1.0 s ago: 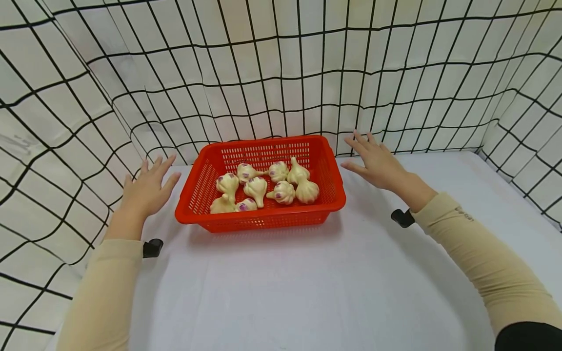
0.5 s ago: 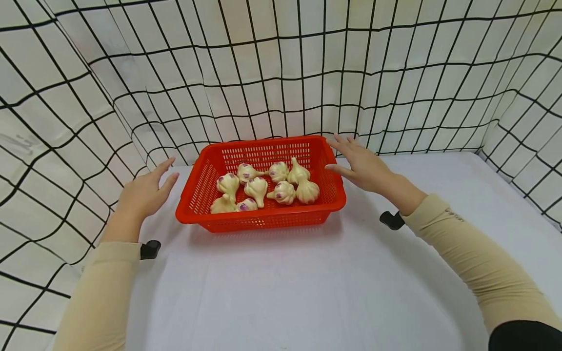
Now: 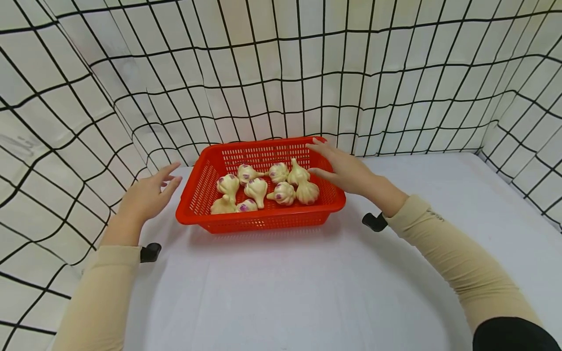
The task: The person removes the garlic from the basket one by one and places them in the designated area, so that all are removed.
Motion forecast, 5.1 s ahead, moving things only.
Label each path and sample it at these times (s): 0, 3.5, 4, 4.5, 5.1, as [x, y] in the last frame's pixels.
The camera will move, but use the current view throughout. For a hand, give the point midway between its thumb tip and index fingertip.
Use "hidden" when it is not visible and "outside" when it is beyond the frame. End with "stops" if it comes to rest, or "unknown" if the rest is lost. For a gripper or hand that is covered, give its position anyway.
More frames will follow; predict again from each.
white garlic bulb: [307, 193] hidden hidden [302, 172] [319, 168]
left hand: [166, 170] [176, 181] stops

